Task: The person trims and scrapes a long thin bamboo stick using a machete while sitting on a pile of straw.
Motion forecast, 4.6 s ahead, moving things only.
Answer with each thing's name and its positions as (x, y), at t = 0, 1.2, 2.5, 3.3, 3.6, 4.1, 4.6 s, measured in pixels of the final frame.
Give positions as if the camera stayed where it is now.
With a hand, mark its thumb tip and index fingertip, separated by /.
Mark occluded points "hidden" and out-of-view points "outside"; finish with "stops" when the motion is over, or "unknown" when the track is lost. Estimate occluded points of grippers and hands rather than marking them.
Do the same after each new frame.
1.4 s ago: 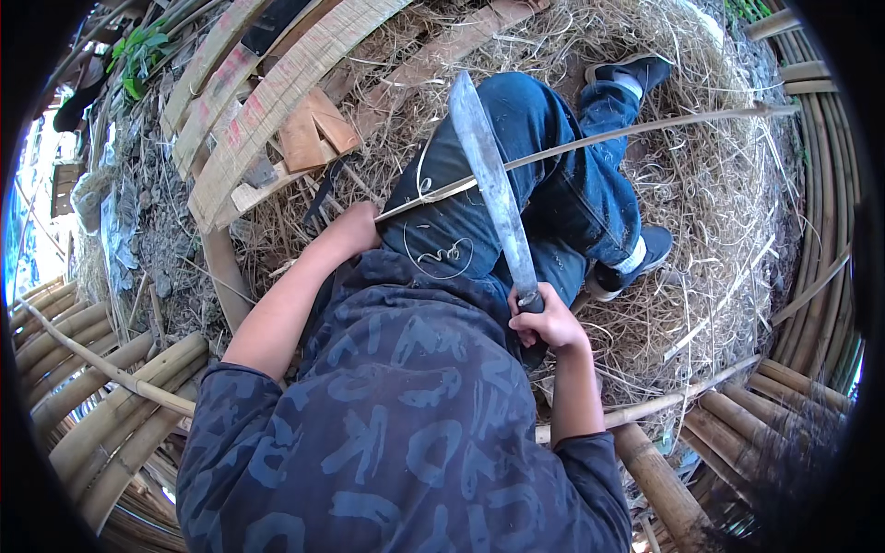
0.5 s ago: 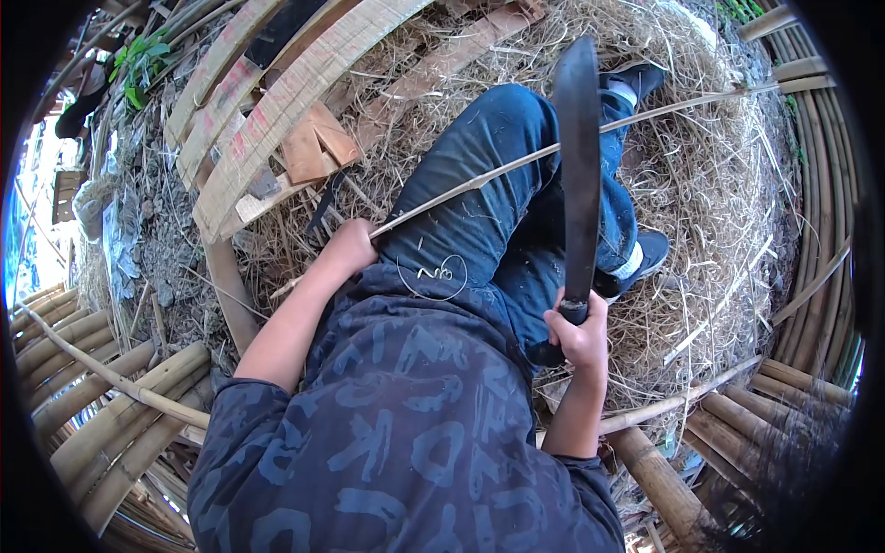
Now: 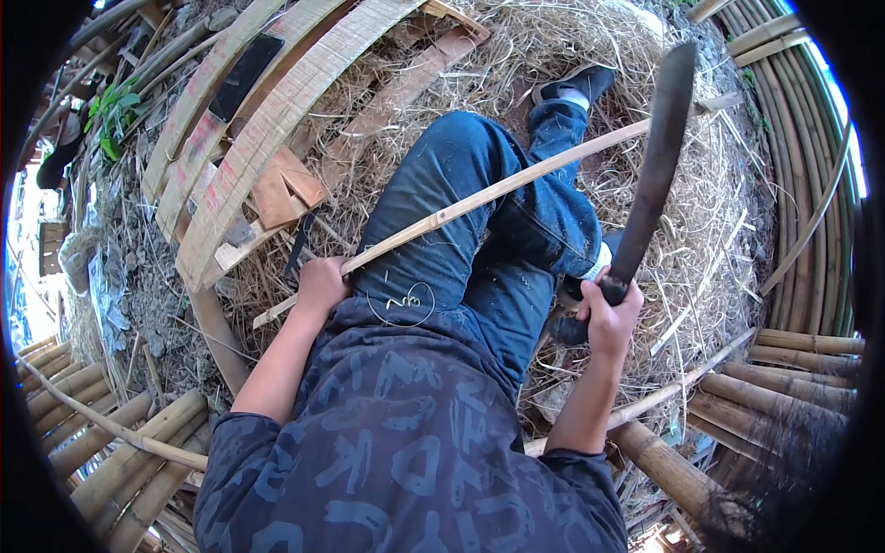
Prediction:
machete with black handle: (646, 207) (646, 144) (666, 187) (688, 201) (678, 208) (666, 208) (647, 202)
long thin bamboo stick: (498, 189) (522, 188) (510, 202) (522, 201) (522, 200) (512, 201) (509, 200)
right hand: (589, 280)/(599, 279) (629, 210)/(630, 209) (623, 231)/(626, 233) (649, 258)/(654, 254) (634, 263)/(638, 260) (628, 268)/(635, 262) (616, 274)/(622, 270)

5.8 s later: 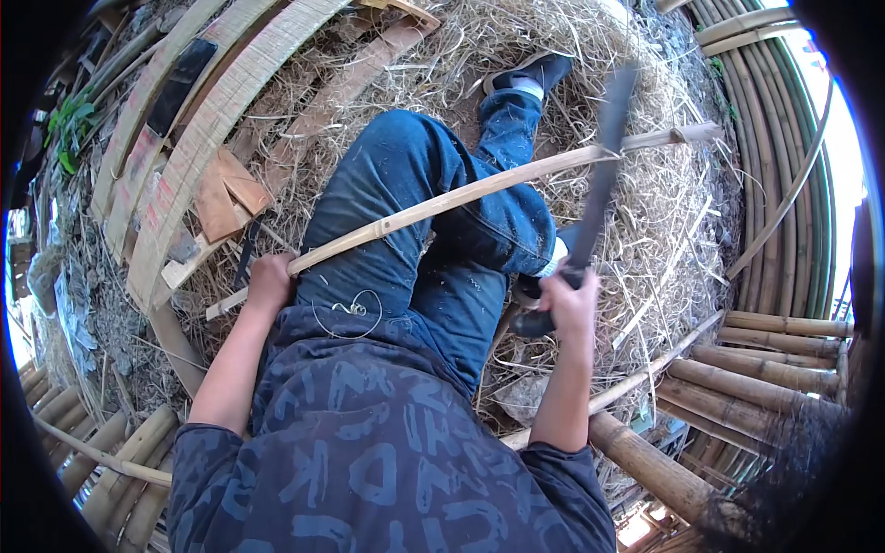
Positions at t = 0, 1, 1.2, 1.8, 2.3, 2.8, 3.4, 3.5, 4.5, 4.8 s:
machete with black handle: (597, 207) (564, 215) (565, 224) (484, 233) (430, 252) (508, 229) (468, 246) (477, 241) (442, 241) (471, 243)
long thin bamboo stick: (459, 196) (461, 185) (454, 190) (443, 187) (444, 187) (422, 194) (401, 197) (403, 194) (375, 206) (371, 212)
left hand: (291, 271)/(293, 266) (291, 270)/(292, 266) (293, 270)/(295, 266) (297, 271)/(299, 264) (295, 267)/(299, 262) (293, 261)/(296, 264) (289, 265)/(293, 267) (290, 264)/(293, 267) (311, 261)/(308, 252) (314, 262)/(311, 253)
right hand: (546, 277)/(557, 271) (508, 297)/(519, 292) (509, 298)/(518, 293) (470, 328)/(480, 317) (446, 340)/(452, 332) (465, 320)/(474, 312) (452, 334)/(459, 324) (452, 332)/(459, 322) (443, 329)/(449, 317) (453, 325)/(460, 313)

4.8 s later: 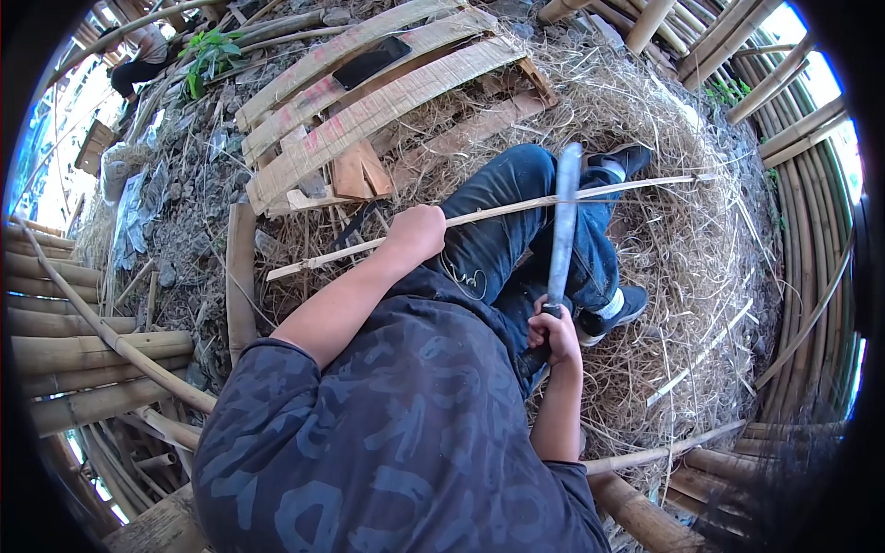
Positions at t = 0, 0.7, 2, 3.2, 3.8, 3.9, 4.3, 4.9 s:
machete with black handle: (561, 254) (539, 248) (577, 273) (574, 208) (515, 202) (514, 202) (515, 208) (525, 211)
long thin bamboo stick: (491, 213) (482, 210) (497, 208) (557, 259) (542, 256) (541, 254) (541, 246) (540, 244)
left hand: (431, 235)/(429, 230) (439, 229)/(437, 223) (416, 237)/(407, 238) stops
right hand: (530, 320)/(538, 312) (523, 322)/(532, 313) (553, 359)/(567, 343) (584, 282)/(600, 277) (543, 259)/(562, 254) (543, 259)/(560, 255) (556, 258)/(566, 257) (569, 269)/(579, 264)

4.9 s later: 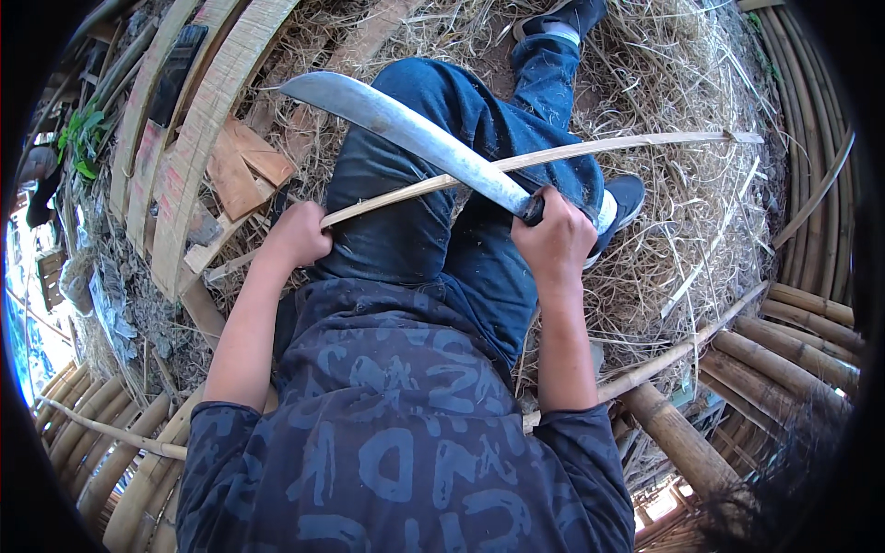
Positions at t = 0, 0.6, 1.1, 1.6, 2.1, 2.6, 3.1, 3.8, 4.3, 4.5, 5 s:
machete with black handle: (442, 149) (454, 129) (418, 137) (443, 135) (464, 146) (688, 163) (477, 109) (685, 119) (531, 129) (686, 111) (530, 124)
long thin bamboo stick: (484, 170) (490, 172) (493, 165) (493, 166) (489, 176) (498, 166) (506, 167) (505, 160) (508, 160) (508, 159) (529, 143)
right hand: (527, 210)/(540, 200) (494, 223)/(517, 212) (475, 218)/(498, 201) (505, 220)/(525, 203) (530, 228)/(548, 211) (654, 245)/(661, 248) (522, 213)/(543, 204) (683, 208)/(689, 213) (588, 199)/(606, 200) (676, 202)/(678, 209) (588, 204)/(603, 205)

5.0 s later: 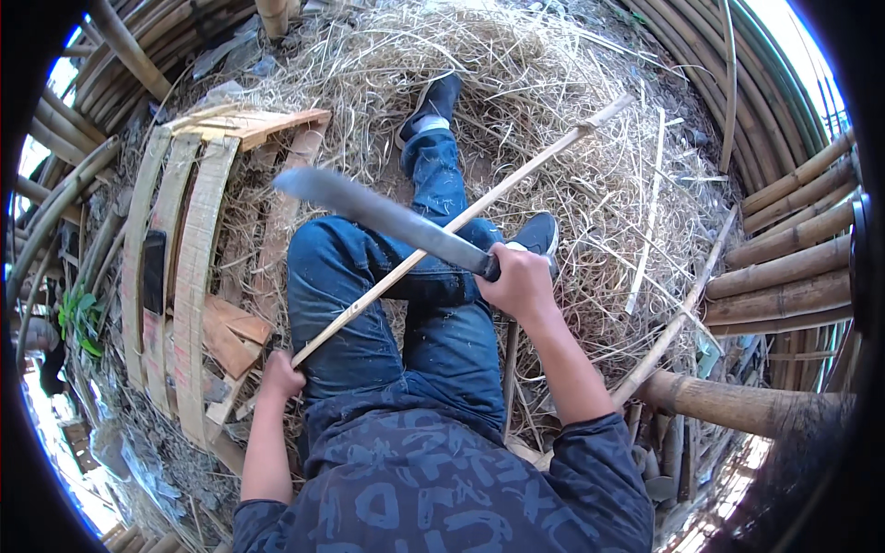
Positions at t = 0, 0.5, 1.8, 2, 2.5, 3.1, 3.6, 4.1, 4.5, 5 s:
machete with black handle: (415, 231) (535, 141) (537, 134) (466, 243) (469, 237) (479, 236) (477, 234) (455, 238) (516, 191) (509, 204)
long thin bamboo stick: (442, 235) (438, 236) (419, 220) (425, 228) (431, 233) (436, 229) (434, 226) (435, 223) (440, 216) (440, 217)
right hand: (488, 269)/(502, 261) (560, 226)/(571, 224) (570, 215)/(581, 219) (553, 232)/(563, 231) (559, 219)/(567, 219) (551, 248)/(563, 240) (540, 251)/(559, 242) (531, 269)/(545, 246) (574, 229)/(605, 222) (582, 212)/(608, 208)

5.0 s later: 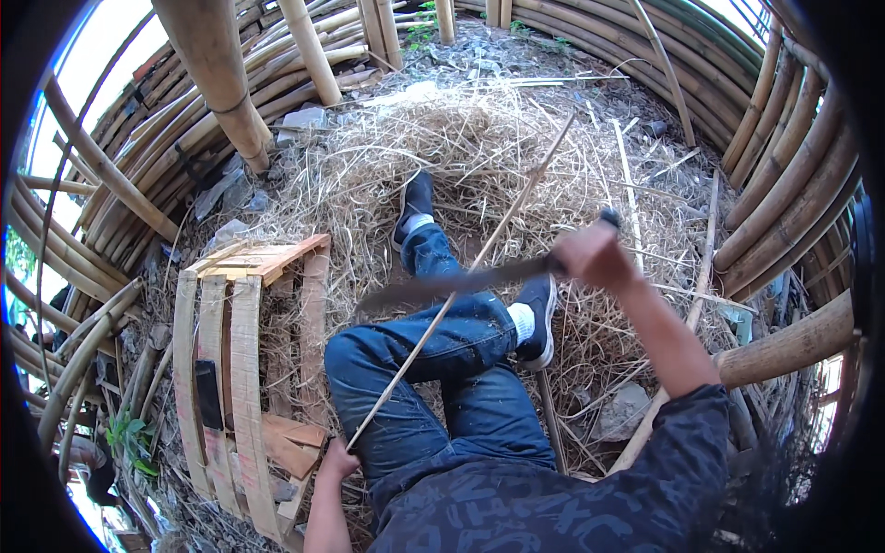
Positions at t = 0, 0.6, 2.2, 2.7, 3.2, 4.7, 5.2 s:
machete with black handle: (491, 276) (483, 266) (514, 184) (537, 165) (581, 135) (493, 228) (525, 165)
long thin bamboo stick: (448, 303) (440, 304) (433, 303) (446, 299) (441, 300) (431, 296) (433, 293)
right hand: (552, 260)/(573, 247) (552, 254)/(572, 242) (549, 248)/(557, 263) (576, 217)/(598, 215) (591, 196)/(608, 206) (554, 237)/(575, 229) (555, 225)/(575, 225)

